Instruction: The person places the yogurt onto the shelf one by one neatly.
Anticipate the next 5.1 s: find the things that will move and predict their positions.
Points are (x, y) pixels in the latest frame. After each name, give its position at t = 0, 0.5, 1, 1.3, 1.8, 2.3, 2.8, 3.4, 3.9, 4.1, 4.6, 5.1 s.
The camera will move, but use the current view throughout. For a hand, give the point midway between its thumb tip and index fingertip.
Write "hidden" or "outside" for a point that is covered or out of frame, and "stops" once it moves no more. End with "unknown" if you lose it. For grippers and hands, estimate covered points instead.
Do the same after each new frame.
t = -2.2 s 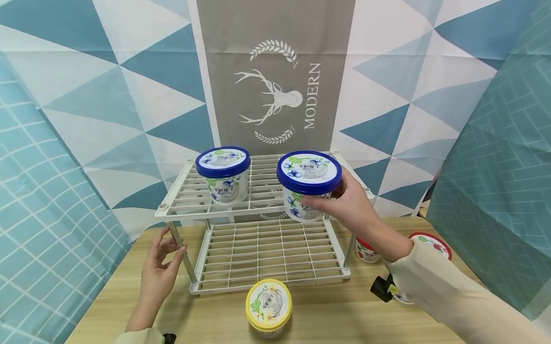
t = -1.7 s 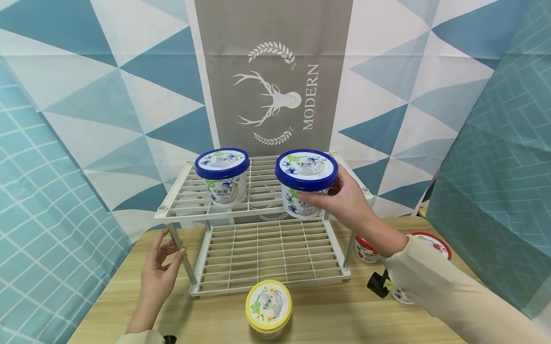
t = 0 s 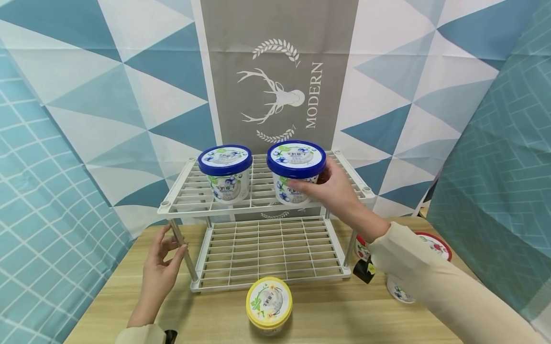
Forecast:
white yogurt tub with blue lid: (295, 172) (291, 170) (287, 170) (285, 169) (282, 170) stops
right hand: (292, 169) (288, 168) (283, 167) (282, 166) (278, 166) (276, 164) (274, 164) (274, 166) (274, 167) (273, 169) (297, 167) (325, 180)

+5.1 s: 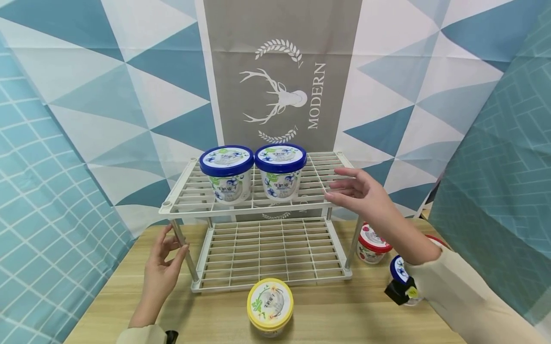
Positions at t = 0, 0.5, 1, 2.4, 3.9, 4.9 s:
white yogurt tub with yellow lid: (270, 308) (270, 308) (270, 308) (270, 308) (272, 307) (298, 281)
right hand: (328, 181) (337, 222) (327, 262) (282, 307) (268, 311) (296, 285)

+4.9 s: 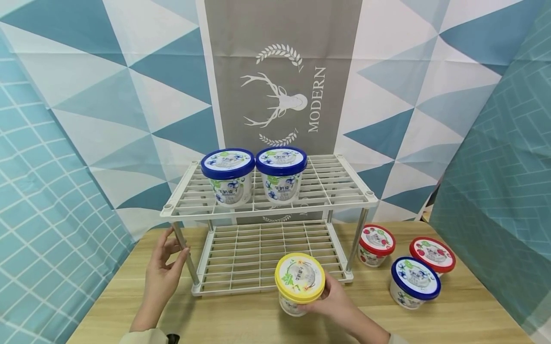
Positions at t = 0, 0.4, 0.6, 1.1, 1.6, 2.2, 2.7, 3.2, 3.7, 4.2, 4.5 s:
white yogurt tub with yellow lid: (299, 284) (312, 271) (317, 264) (324, 253) (329, 243) (338, 229) (344, 216) (346, 207) (348, 198) (348, 187) (347, 184)
right hand: (297, 288) (313, 274) (318, 267) (325, 255) (330, 243) (341, 230) (344, 216) (345, 207) (348, 197) (347, 186) (347, 181)

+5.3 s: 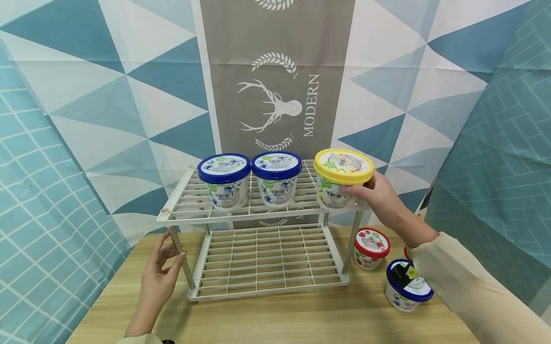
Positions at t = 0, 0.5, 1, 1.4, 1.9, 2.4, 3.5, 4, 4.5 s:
white yogurt tub with yellow lid: (341, 180) (339, 176) (336, 175) (334, 175) (333, 173) (329, 173) stops
right hand: (339, 177) (337, 174) (334, 172) (332, 172) (331, 169) (328, 169) (331, 167) (372, 181) (425, 235)

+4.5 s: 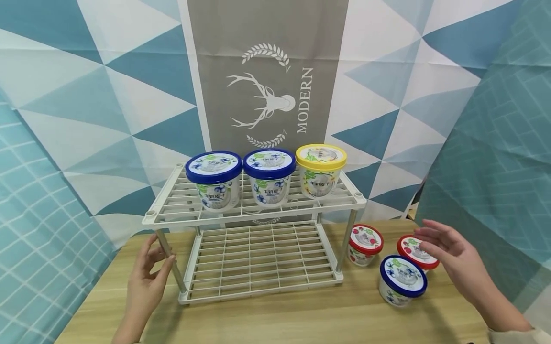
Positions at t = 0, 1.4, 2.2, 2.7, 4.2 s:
white yogurt tub with blue lid: (401, 281) (401, 281) (400, 278) (400, 278) (386, 272)
right hand: (420, 233) (416, 289) (403, 284) (403, 283) (391, 278)

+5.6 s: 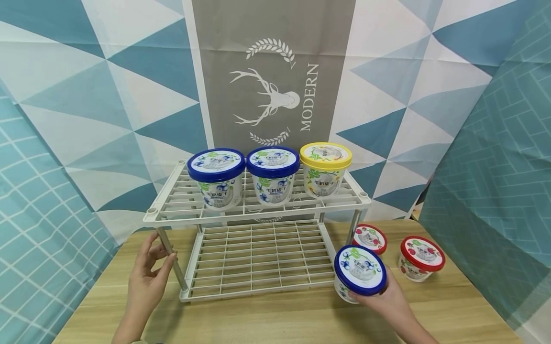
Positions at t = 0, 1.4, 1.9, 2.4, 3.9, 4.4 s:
white yogurt tub with blue lid: (358, 274) (327, 268) (317, 268) (305, 266) (268, 261) (260, 259)
right hand: (360, 276) (327, 271) (316, 271) (302, 268) (264, 264) (256, 262)

